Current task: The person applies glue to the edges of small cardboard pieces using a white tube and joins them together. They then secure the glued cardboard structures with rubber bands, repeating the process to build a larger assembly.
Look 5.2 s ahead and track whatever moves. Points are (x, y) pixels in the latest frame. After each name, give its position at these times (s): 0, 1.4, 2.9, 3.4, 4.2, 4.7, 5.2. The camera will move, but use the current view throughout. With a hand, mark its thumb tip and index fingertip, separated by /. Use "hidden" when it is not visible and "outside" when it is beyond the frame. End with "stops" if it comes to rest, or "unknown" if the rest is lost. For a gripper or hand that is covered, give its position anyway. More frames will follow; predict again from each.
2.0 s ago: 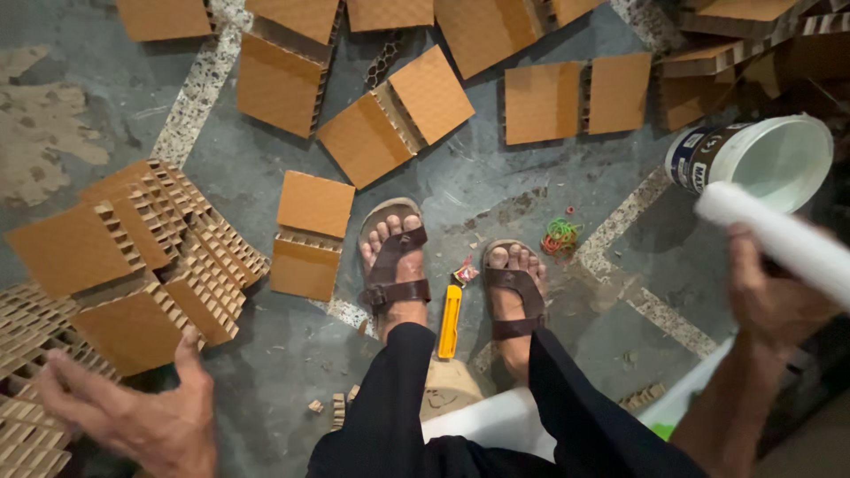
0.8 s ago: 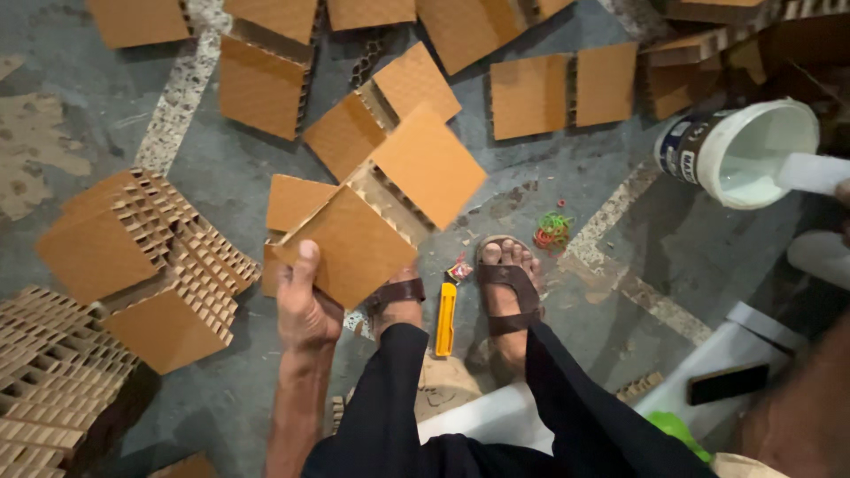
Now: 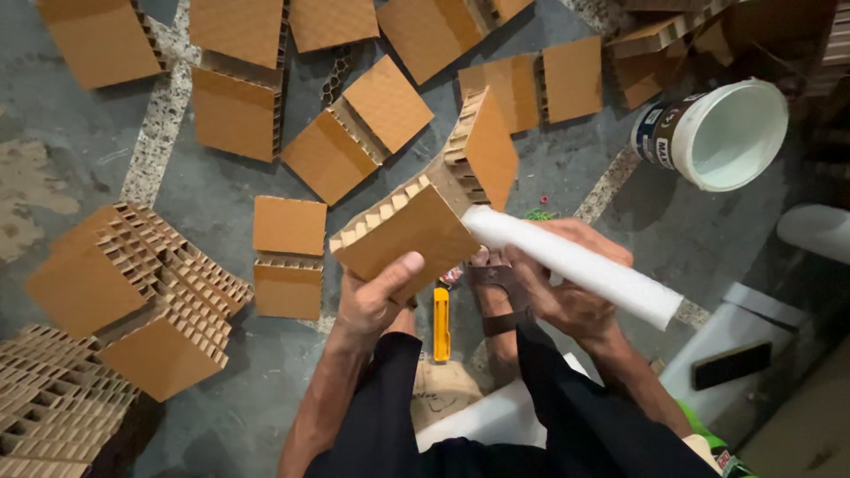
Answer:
white foam glue stick: (574, 266) (529, 218) (572, 275) (825, 241) (818, 245) (774, 158) (766, 156)
notched honeycomb cardboard piece: (436, 197) (447, 192) (443, 191) (435, 192) (513, 174) stops
notched honeycomb cardboard piece: (126, 316) (126, 316) (126, 316) (126, 316) (126, 316) (126, 316) (25, 312)
left hand: (411, 263)/(416, 230) (448, 240)/(450, 227) (436, 239)/(433, 219) (423, 248)/(419, 221) (391, 242)/(352, 209) (213, 292)/(143, 297) (112, 329)/(59, 328)
right hand: (510, 248)/(523, 229) (484, 184)/(492, 165) (529, 253)/(538, 248) (768, 217)/(842, 228) (764, 230)/(818, 230) (763, 176)/(776, 166) (749, 164)/(759, 154)

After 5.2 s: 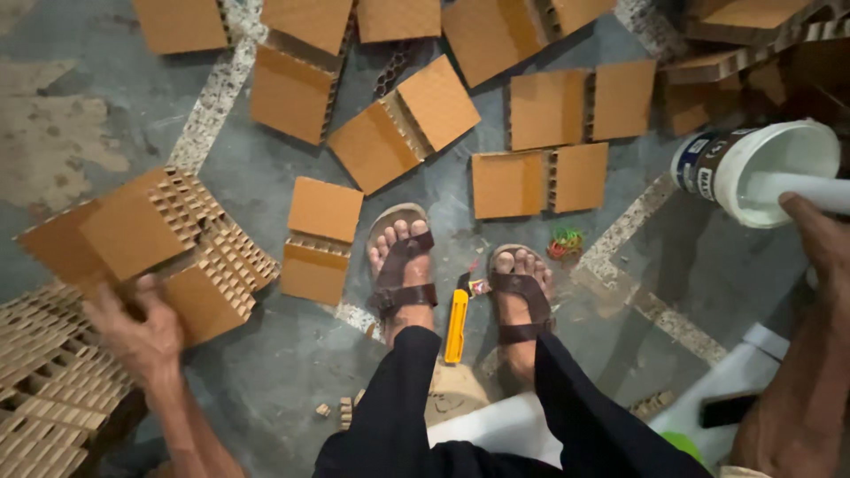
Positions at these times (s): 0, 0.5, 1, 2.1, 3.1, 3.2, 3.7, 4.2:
white foam glue stick: (804, 193) (816, 182) (825, 203) (593, 305) (611, 296) (611, 291) (618, 332) (560, 324)
notched honeycomb cardboard piece: (73, 255) (79, 256) (203, 267) (494, 235) (495, 251) (493, 250) (498, 225) (499, 228)
left hand: (147, 282)/(98, 276) (129, 293)/(107, 307) (369, 268)/(383, 236) (455, 292)/(486, 255) (471, 312)/(472, 263) (469, 307)/(477, 262) (481, 281)/(487, 258) (491, 281)/(496, 266)
right hand: (784, 198)/(796, 190) (790, 187)/(815, 179) (799, 207)/(822, 197) (554, 270)/(561, 252) (569, 273)/(569, 258) (582, 272)/(579, 257) (570, 294)/(580, 276) (512, 298)/(524, 250)

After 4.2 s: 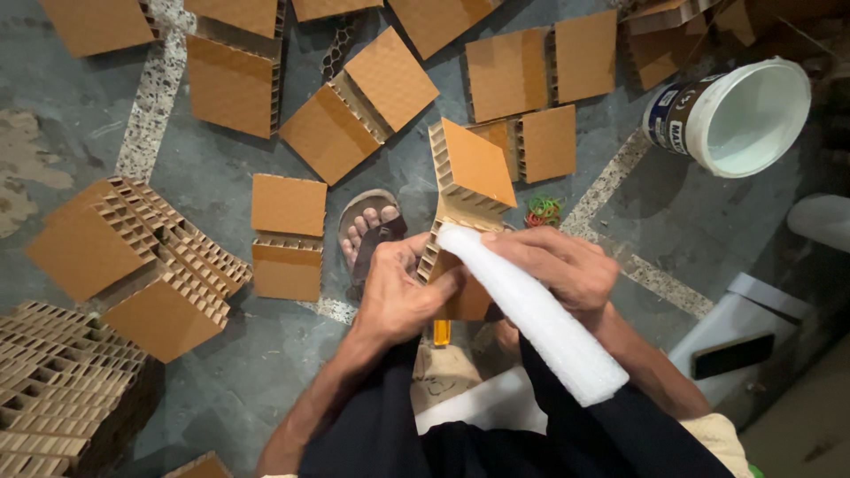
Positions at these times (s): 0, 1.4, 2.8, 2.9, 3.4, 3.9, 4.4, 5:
white foam glue stick: (534, 312) (561, 296) (770, 135) (771, 130) (781, 117) (792, 173) (597, 259) (605, 208)
notched honeycomb cardboard piece: (467, 212) (450, 198) (170, 140) stops
notched honeycomb cardboard piece: (125, 279) (125, 279) (103, 291) (80, 304) (286, 228) (398, 181) (448, 167) (444, 210)
left hand: (464, 269)/(469, 252) (447, 264)/(447, 235) (190, 315)/(61, 338) (173, 332)/(70, 337) (246, 306)/(228, 269) (349, 230)/(359, 199) (414, 252)/(401, 191) (436, 272)/(434, 226)
right hand: (482, 289)/(492, 236) (524, 258)/(519, 228) (775, 153)/(780, 156) (772, 152)/(778, 153) (756, 156)/(767, 154) (741, 179)/(756, 172) (537, 240)/(555, 223) (534, 191)/(551, 169)

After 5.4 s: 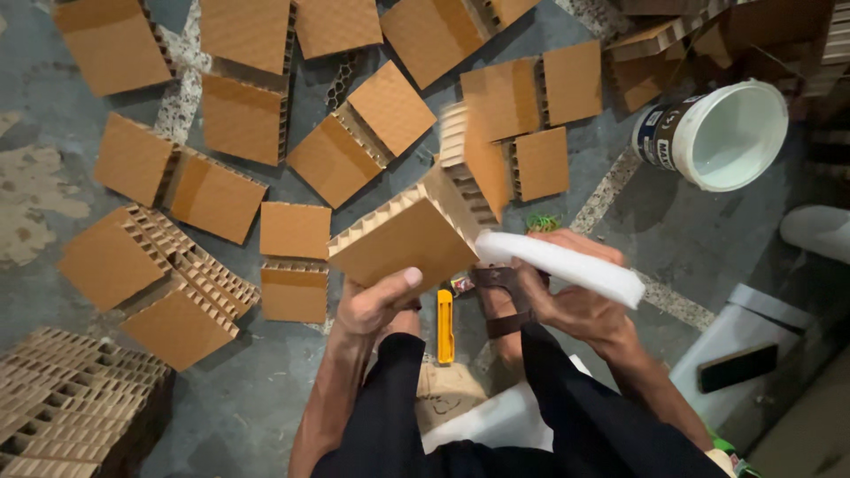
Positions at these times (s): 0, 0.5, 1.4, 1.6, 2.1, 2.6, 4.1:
white foam glue stick: (563, 266) (565, 294) (554, 270) (561, 289) (559, 273) (808, 293) (811, 304)
notched honeycomb cardboard piece: (432, 206) (430, 190) (430, 198) (426, 195) (419, 199) (594, 228) (537, 217)
left hand: (409, 277)/(412, 237) (440, 247)/(443, 219) (444, 250)/(444, 221) (439, 250)/(440, 221) (434, 252)/(436, 230) (576, 241)/(579, 215) (532, 231)/(529, 219)
right hand: (515, 259)/(523, 240) (507, 255)/(524, 246) (488, 235)/(503, 230) (502, 271)/(508, 256) (501, 247)/(535, 230) (768, 288)/(815, 279) (779, 287)/(811, 261)

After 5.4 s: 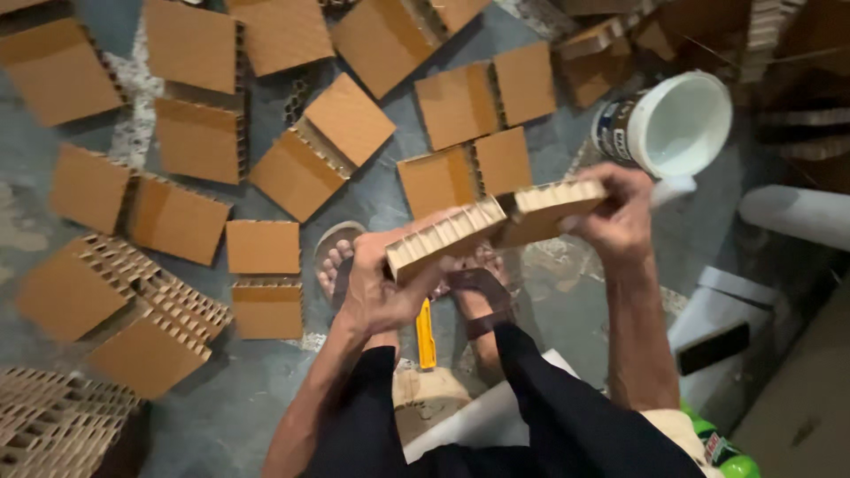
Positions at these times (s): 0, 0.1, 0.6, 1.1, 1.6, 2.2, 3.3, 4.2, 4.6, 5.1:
notched honeycomb cardboard piece: (494, 219) (471, 214) (426, 220) (409, 241) (385, 242) (385, 210) (377, 208) (375, 218) (373, 199) (375, 192)
thin reddish rubber band: hidden hidden hidden hidden hidden hidden (475, 234) (385, 263) (377, 250) (374, 234)
left hand: (444, 265)/(438, 223) (432, 245)/(431, 203) (400, 240)/(384, 221) (380, 256)/(373, 241) (354, 260)/(358, 238) (417, 244)/(353, 203) (409, 242)/(348, 203) (334, 248)/(350, 216) (339, 234)/(337, 185) (327, 212)/(337, 181)
right hand: (547, 225)/(553, 175) (527, 244)/(544, 211) (449, 258)/(476, 246) (444, 272)/(429, 237) (424, 270)/(411, 241) (451, 240)/(442, 219) (486, 235)/(479, 225) (438, 244)/(430, 235) (416, 255)/(386, 173) (415, 227)/(394, 178)

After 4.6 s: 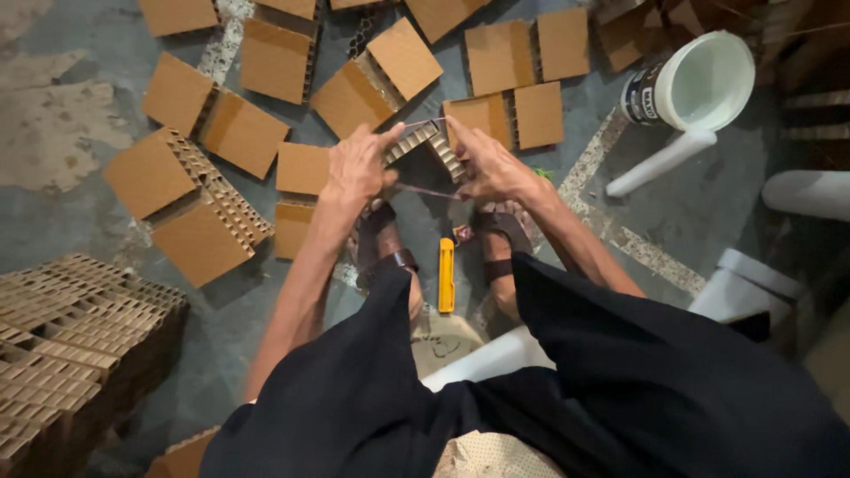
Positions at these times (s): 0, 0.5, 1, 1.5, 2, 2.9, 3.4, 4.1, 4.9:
notched honeycomb cardboard piece: (376, 82) (376, 82) (376, 82) (376, 82) (376, 82) (376, 82) (376, 82) (414, 124) (411, 151)
thin reddish rubber band: (425, 190) (423, 182) (433, 173) (432, 161) (430, 148) hidden hidden hidden hidden
left hand: (392, 175)/(399, 128) (383, 159)/(397, 131) (407, 149)/(391, 152) (424, 157)/(416, 154) (421, 163)/(400, 144) (363, 134)/(330, 91) (372, 134)/(344, 45) (384, 138)/(385, 115) (421, 159)/(394, 136)
right hand: (460, 198)/(446, 114) (461, 177)/(450, 126) (440, 192)/(445, 156) (446, 153)/(459, 143) (458, 148)/(466, 147) (468, 169)/(464, 159) (466, 148)/(462, 138) (435, 150)/(439, 133) (522, 171)/(529, 162)

